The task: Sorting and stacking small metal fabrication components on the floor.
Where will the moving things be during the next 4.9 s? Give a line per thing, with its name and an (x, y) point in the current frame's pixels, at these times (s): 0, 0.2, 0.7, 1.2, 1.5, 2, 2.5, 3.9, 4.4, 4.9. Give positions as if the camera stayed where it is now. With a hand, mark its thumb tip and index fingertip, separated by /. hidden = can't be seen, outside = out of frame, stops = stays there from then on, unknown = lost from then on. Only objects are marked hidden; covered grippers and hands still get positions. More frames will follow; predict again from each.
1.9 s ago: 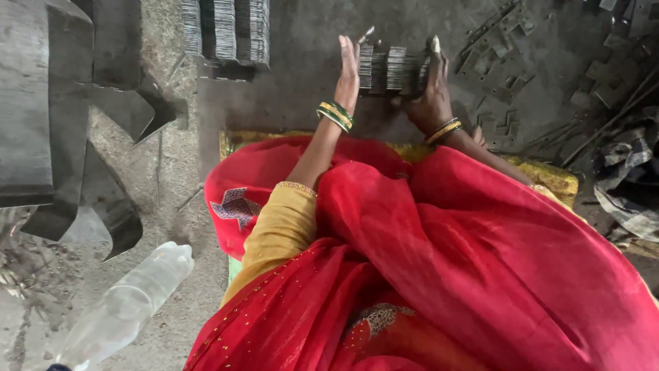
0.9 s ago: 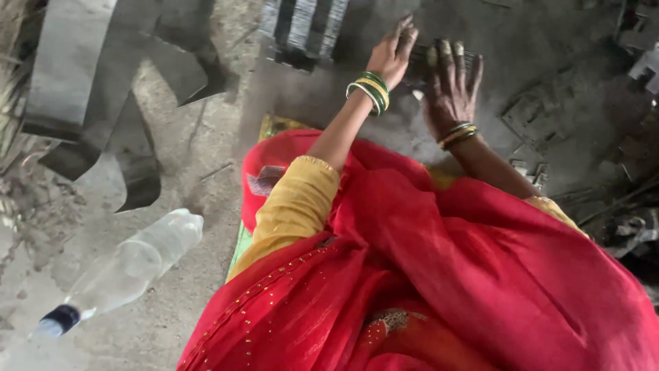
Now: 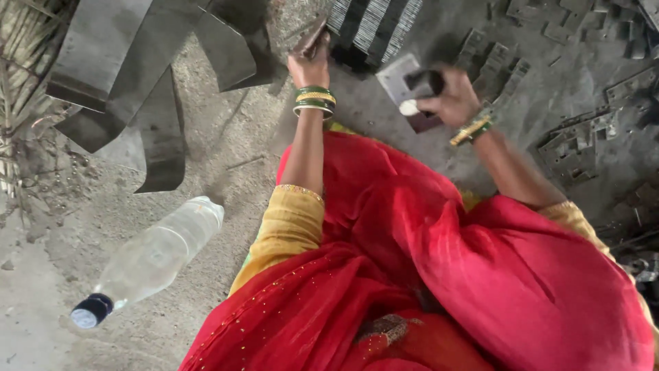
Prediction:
small stack of E-shaped metal plates: (410, 91) (370, 47) (370, 19) (373, 25) (378, 24) (383, 27) (433, 46) (366, 63) (365, 57) (390, 39)
left hand: (324, 37)/(320, 36) (321, 33)/(321, 26) (314, 34)/(326, 39) (319, 34)/(323, 31) (315, 32)/(315, 29) (315, 34)/(317, 28) (313, 30)/(326, 56) (305, 35)/(299, 14) (336, 28)/(330, 11) (319, 28)/(319, 9)
right hand: (420, 103)/(425, 79) (374, 80)/(396, 45) (390, 30)/(384, 21) (381, 52)/(390, 32) (382, 30)/(394, 5) (382, 22)/outside (431, 53)/(433, 43) (371, 81)/(378, 60) (370, 74)/(376, 45) (402, 40)/(405, 23)

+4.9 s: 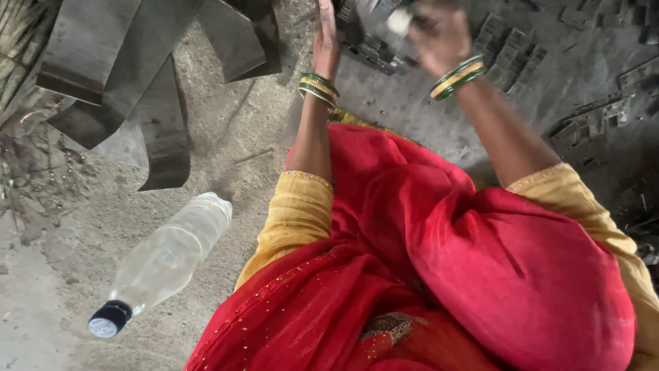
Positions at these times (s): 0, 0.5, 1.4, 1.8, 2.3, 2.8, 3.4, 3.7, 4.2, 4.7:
small stack of E-shaped metal plates: (396, 26) (384, 31) (420, 70) (445, 78) (445, 61) (444, 59) (444, 53) stops
long sheet metal strip: (252, 8) (252, 8) (252, 8) (252, 8) (252, 8) (252, 8) (252, 8) (252, 8) (252, 8) (105, 15)
left hand: (322, 12)/outside (330, 28)/outside (334, 0)/(326, 5) outside (322, 8)/outside (331, 16)/outside (296, 19)/(278, 3) (271, 49)/(263, 39) (256, 57)/(256, 53) outside
right hand: (410, 27)/(413, 9) (377, 57)/(390, 28) (420, 70)/(431, 58) (446, 95)/(463, 70) (450, 78)/(468, 41) (447, 76)/(462, 46) (452, 70)/(464, 39) (450, 72)/(462, 42) (450, 74)/(464, 43) (449, 71)/(466, 36)

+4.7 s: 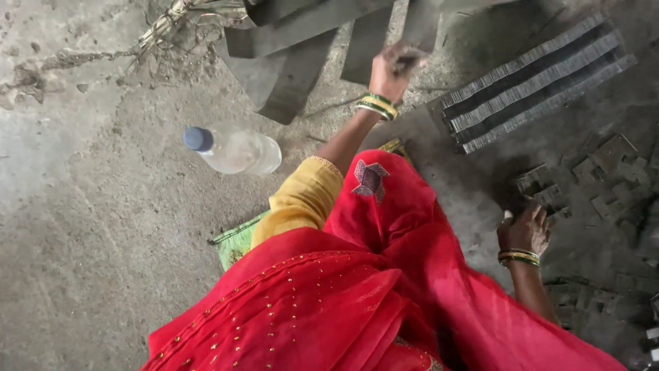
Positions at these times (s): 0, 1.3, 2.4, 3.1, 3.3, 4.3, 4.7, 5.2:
small stack of E-shaped metal plates: (512, 198) (543, 213) (548, 219) (528, 213) (539, 220) (657, 52) outside outside
long sheet metal strip: (420, 26) (544, 35) (542, 113) (539, 115) (536, 110) (554, 105) (574, 105) (576, 103)
left hand: (421, 59)/(419, 50) (471, 97)/(471, 85) (459, 152)/(466, 148) (478, 169)/(472, 92) (471, 164)/(474, 99) (476, 166)/(466, 134) (478, 168)/(470, 134) (487, 176)/(485, 129)
right hand: (507, 213)/(534, 199) (511, 225)/(536, 213) (513, 227)/(547, 216) (497, 229)/(536, 220) (513, 215)/(528, 219) (604, 77)/outside (624, 71)/outside outside

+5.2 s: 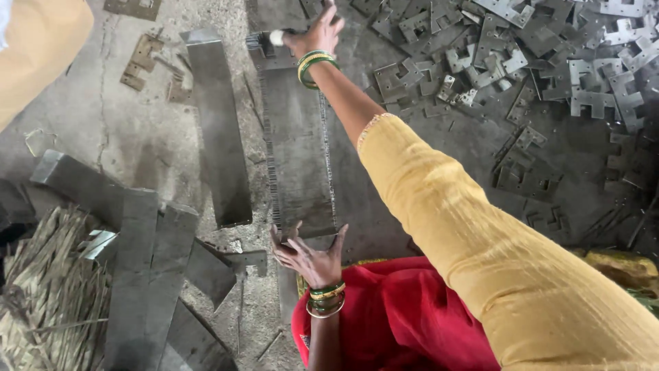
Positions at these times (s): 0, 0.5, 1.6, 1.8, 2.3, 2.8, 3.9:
small stack of E-shaped metal plates: (274, 49) (304, 74) stops
long sheet metal strip: (297, 142) (307, 156) stops
thin metal wire rake tool: hidden hidden outside outside outside outside (471, 19)
left hand: (345, 225)/(297, 222) (350, 230)/(292, 218) (370, 231)/(350, 217) (372, 232)/(355, 218) (377, 233)/(366, 224) (379, 236)/(370, 229) (380, 228)/(373, 219)
right hand: (282, 43)/(335, 2) (364, 82)/(390, 29) (647, 223)/outside (655, 235)/outside outside outside (478, 47)/(482, 23)

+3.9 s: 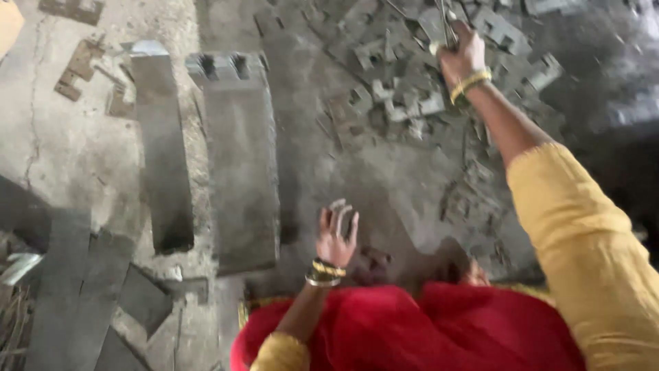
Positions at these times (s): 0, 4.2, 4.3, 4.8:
thin metal wire rake tool: (438, 19) hidden hidden outside
left hand: (354, 216)/(347, 207) (364, 193)/(357, 189) stops
right hand: (443, 46)/(447, 23) outside outside (427, 21)/(426, 9)

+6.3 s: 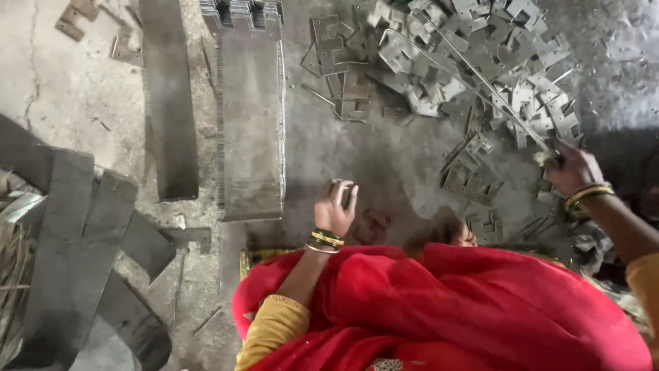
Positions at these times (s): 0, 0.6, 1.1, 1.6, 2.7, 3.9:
thin metal wire rake tool: (484, 88) (408, 68) (495, 42) hidden (507, 127) (481, 159)
pile of loose E-shaped metal plates: (468, 62) (468, 62) (465, 67) hidden (415, 139) (407, 155)
left hand: (354, 185)/(350, 181) (360, 193)/(355, 188) (378, 195)/(352, 167) (383, 209)/(357, 174) (391, 231)/(366, 180) (375, 217)/(340, 174)
right hand: (539, 154)/(545, 137) (461, 123)/(460, 106) (514, 95)/(524, 80) unknown

